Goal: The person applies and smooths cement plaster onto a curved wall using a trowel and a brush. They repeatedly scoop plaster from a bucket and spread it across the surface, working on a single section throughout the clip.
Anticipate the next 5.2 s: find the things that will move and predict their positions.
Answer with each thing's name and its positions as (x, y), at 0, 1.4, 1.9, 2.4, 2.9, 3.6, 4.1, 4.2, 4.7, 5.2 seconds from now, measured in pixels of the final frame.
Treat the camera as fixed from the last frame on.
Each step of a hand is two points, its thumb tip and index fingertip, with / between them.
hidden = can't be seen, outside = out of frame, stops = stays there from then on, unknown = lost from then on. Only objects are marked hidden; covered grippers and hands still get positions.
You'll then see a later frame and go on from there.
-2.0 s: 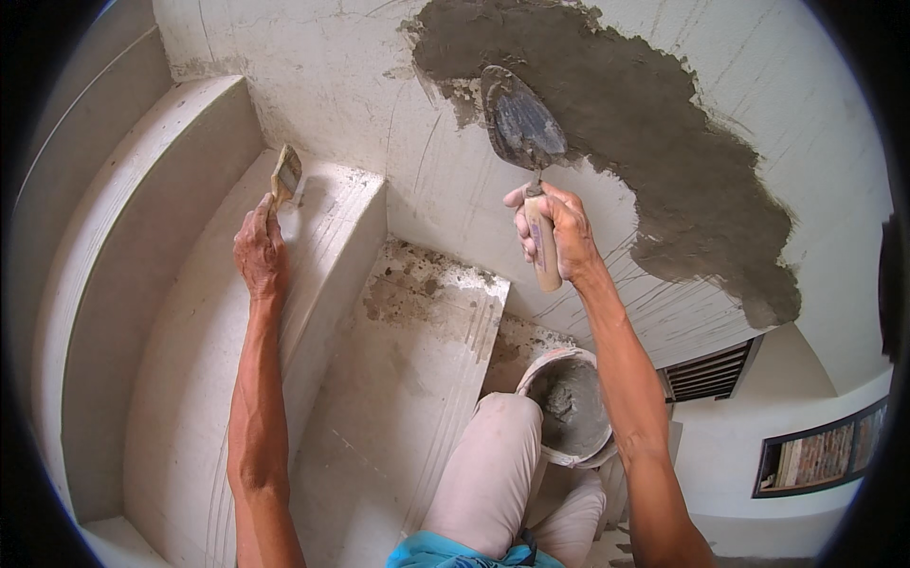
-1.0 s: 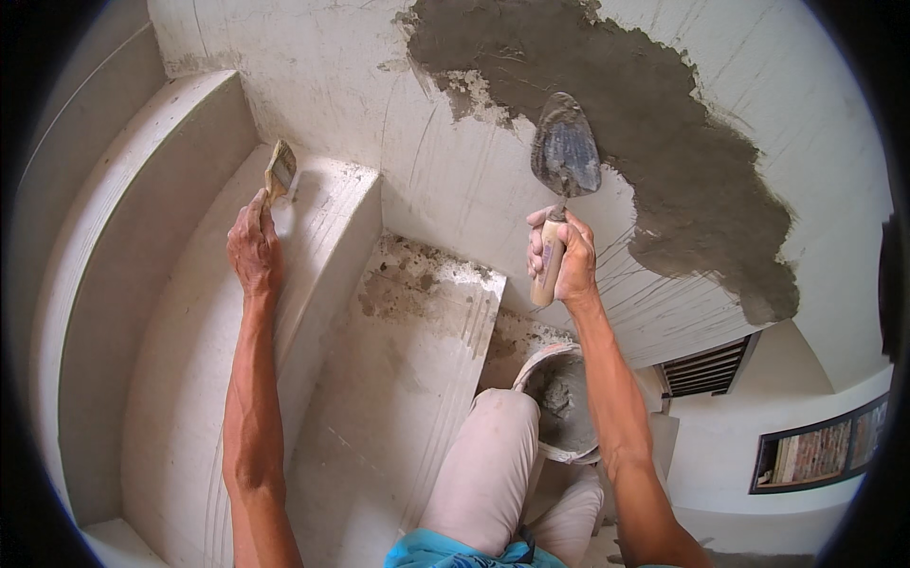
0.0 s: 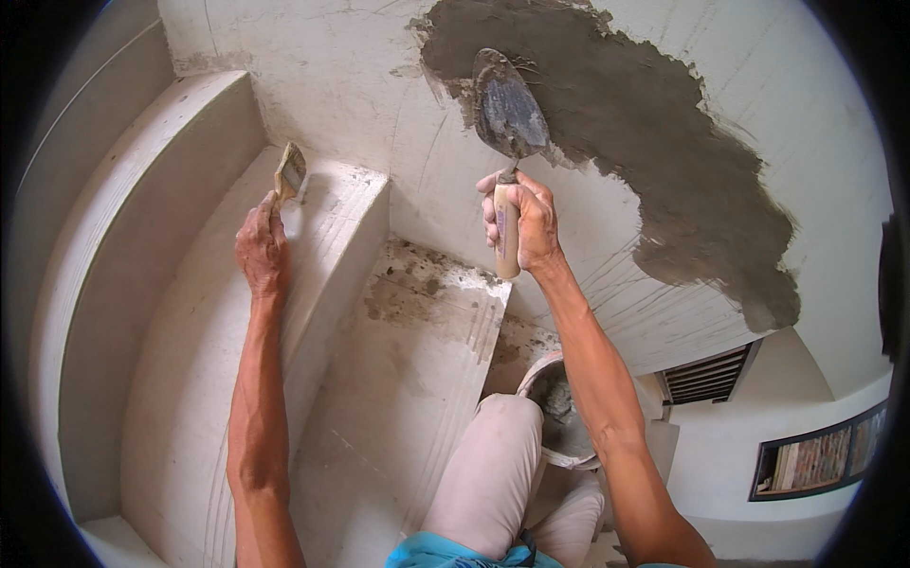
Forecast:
metal trowel with wooden handle: (512, 135) (516, 130) (527, 132) (525, 143) (529, 152) (520, 131) (531, 155) (522, 142) (515, 142) (508, 134)
right hand: (512, 188)/(488, 189) (517, 175)/(491, 183) (527, 183)/(500, 185) (524, 195)/(499, 198) (525, 207)/(500, 207) (519, 186)/(493, 188) (526, 210)/(501, 210) (519, 198)/(494, 200) (517, 187)/(489, 195) (507, 189)/(482, 195)

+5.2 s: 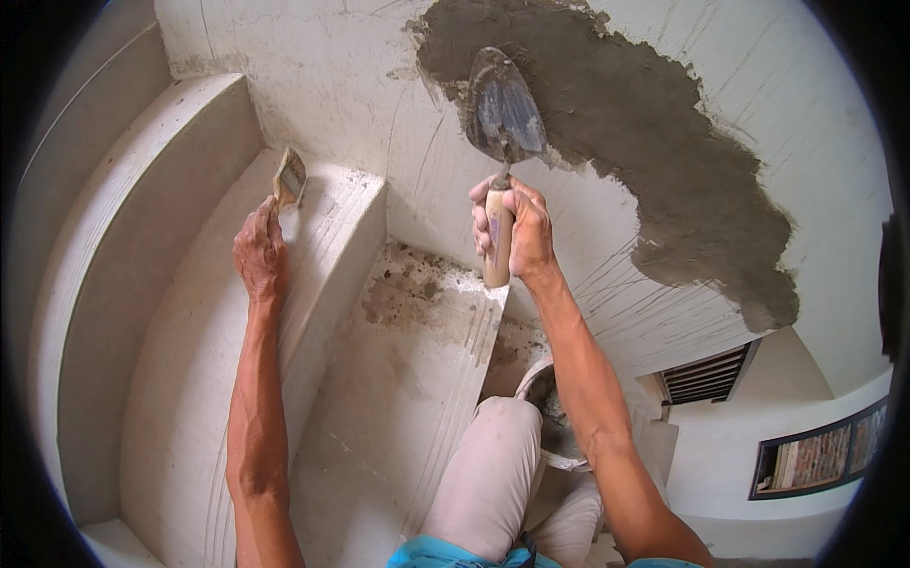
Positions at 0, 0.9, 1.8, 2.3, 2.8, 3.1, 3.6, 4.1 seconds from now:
metal trowel with wooden handle: (506, 136) (535, 145) (546, 170) (568, 179) (594, 192) (548, 160) (529, 148) (492, 116)
right hand: (505, 191)/(480, 197) (520, 193)/(498, 191) (534, 222)/(512, 217) (551, 227)/(528, 223) (568, 231)/(544, 224) (542, 216)/(520, 212) (519, 205)/(496, 205) (486, 172)/(465, 174)

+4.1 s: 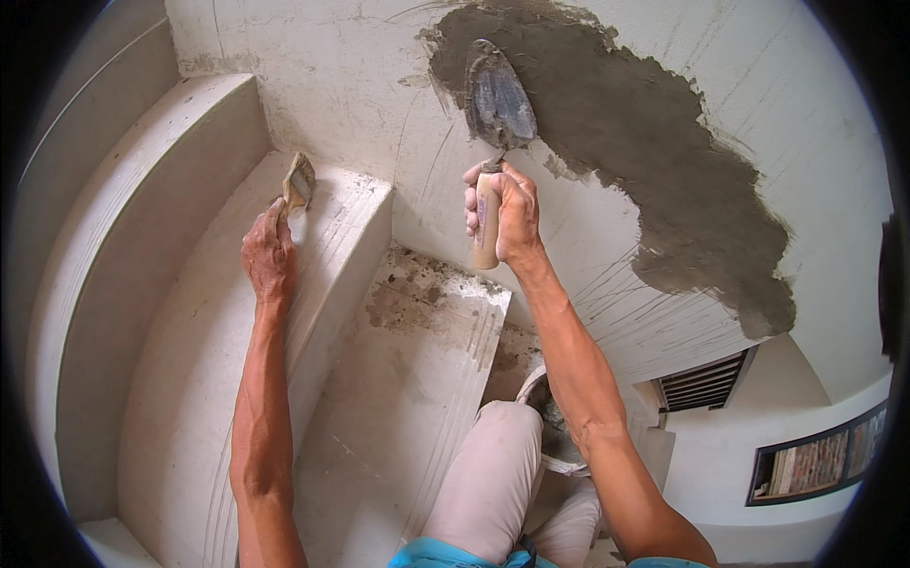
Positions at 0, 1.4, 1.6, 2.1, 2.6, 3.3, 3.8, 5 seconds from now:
metal trowel with wooden handle: (500, 125) (558, 165) (534, 156) (565, 169) (568, 173) (565, 184) (599, 218) (584, 427)
left hand: (281, 218)/(280, 201) (281, 218)/(280, 200) (279, 218)/(279, 200) (279, 216)/(279, 201) (280, 217)/(280, 202) (277, 217)/(276, 200) (277, 216)/(278, 199) (265, 213)/(262, 195)
right hand: (493, 180)/(473, 181) (543, 209)/(518, 208) (525, 210)/(502, 209) (545, 214)/(521, 209) (549, 214)/(525, 211) (545, 234)/(525, 229) (581, 264)/(558, 257) (600, 452)/(608, 444)

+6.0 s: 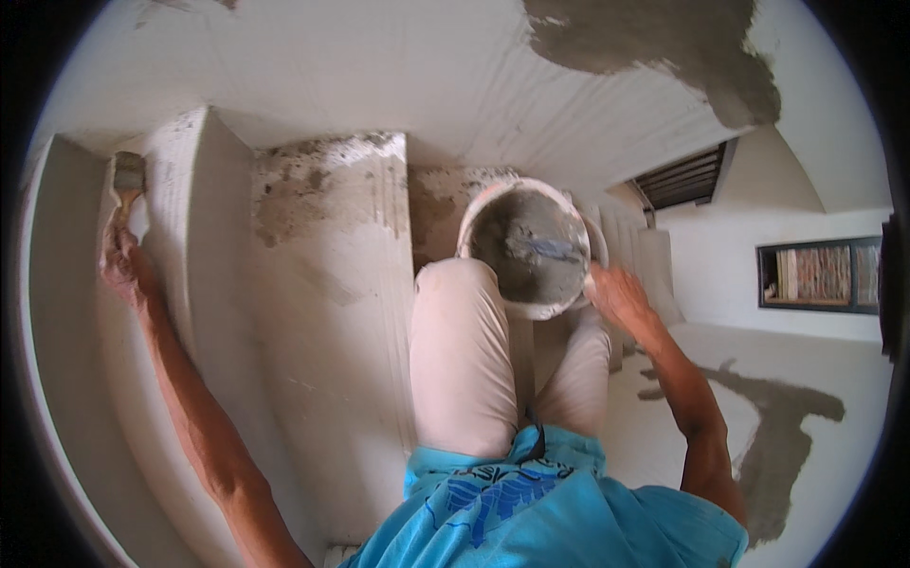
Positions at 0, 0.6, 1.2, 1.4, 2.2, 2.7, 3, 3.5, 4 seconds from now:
metal trowel with wooden handle: (559, 251) (523, 165) outside outside outside outside (469, 9) outside outside
right hand: (592, 289)/(598, 281) (558, 222)/(554, 211) (557, 76)/(575, 51) (561, 46)/(579, 25) (564, 56)/(580, 38) (540, 46)/(559, 29) (516, 78)/(529, 59) (474, 48)/(485, 37) (442, 31)/(455, 17)

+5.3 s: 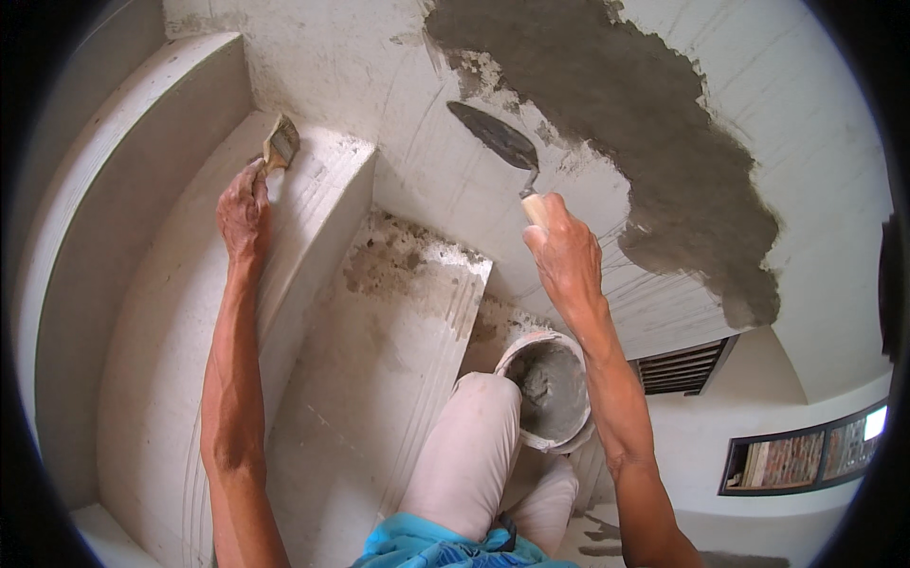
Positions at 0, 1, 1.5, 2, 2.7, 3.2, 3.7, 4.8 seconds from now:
metal trowel with wooden handle: (510, 148) (530, 99) (498, 72) (471, 112) (492, 82) outside outside (425, 19)
right hand: (538, 227)/(552, 213) (537, 199)/(552, 188) (519, 172)/(535, 160) (508, 189)/(522, 174) (481, 186)/(493, 186) (443, 73)/(452, 81) (451, 61)/(465, 73) (435, 97)/(447, 104)

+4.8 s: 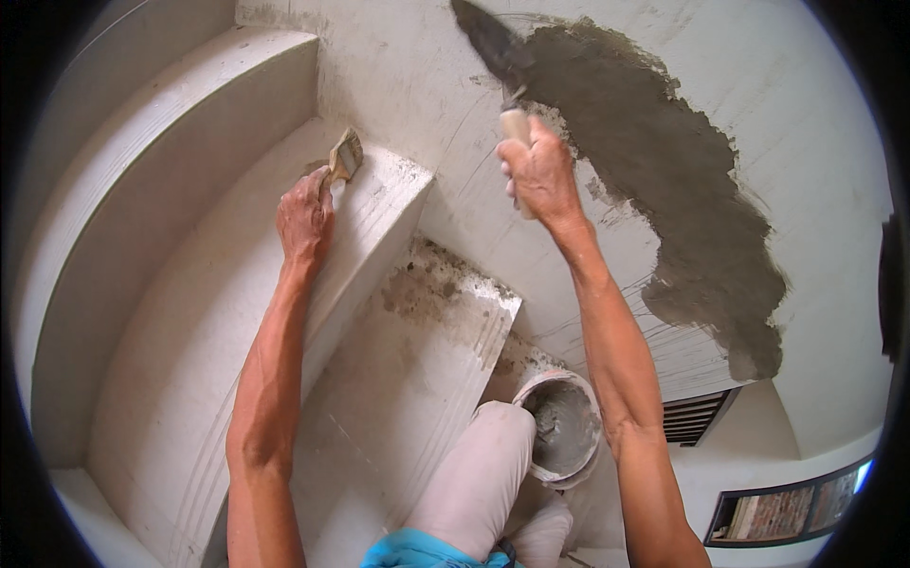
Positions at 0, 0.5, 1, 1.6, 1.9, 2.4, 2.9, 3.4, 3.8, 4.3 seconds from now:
metal trowel with wooden handle: (505, 67) (512, 55) (510, 60) (528, 100) (634, 49) (601, 36) (558, 25) (593, 76) (628, 89) (616, 82)
right hand: (505, 142)/(512, 149) (515, 134)/(528, 142) (514, 142)/(527, 149) (516, 191)/(516, 190) (601, 122)/(590, 114) (568, 101)/(561, 98) (539, 98)/(538, 105) (561, 154)/(553, 146) (593, 151)/(578, 145) (578, 140)/(564, 137)

